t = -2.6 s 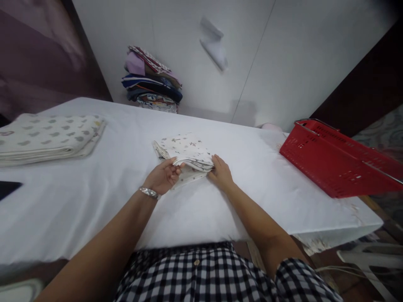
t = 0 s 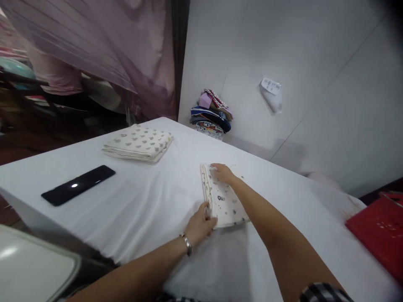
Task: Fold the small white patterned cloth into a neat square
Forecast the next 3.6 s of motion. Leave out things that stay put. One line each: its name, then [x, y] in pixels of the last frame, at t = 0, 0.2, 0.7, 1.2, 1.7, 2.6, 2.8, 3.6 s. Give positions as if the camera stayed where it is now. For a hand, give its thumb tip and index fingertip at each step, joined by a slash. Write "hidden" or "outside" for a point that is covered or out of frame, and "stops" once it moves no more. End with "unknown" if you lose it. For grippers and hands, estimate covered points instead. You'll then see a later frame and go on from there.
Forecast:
right hand: [215, 170]/[211, 165] [210, 169]/[205, 164] [210, 167]/[207, 166] [207, 167]/[202, 163] [207, 166]/[203, 161] [204, 174]/[205, 168] [201, 184]/[202, 175] [235, 190]/[237, 182]

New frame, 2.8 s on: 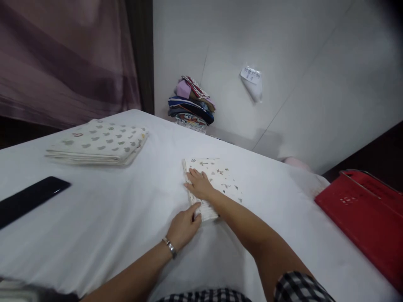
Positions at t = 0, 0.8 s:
right hand: [185, 185]/[185, 174] [221, 185]/[223, 177]

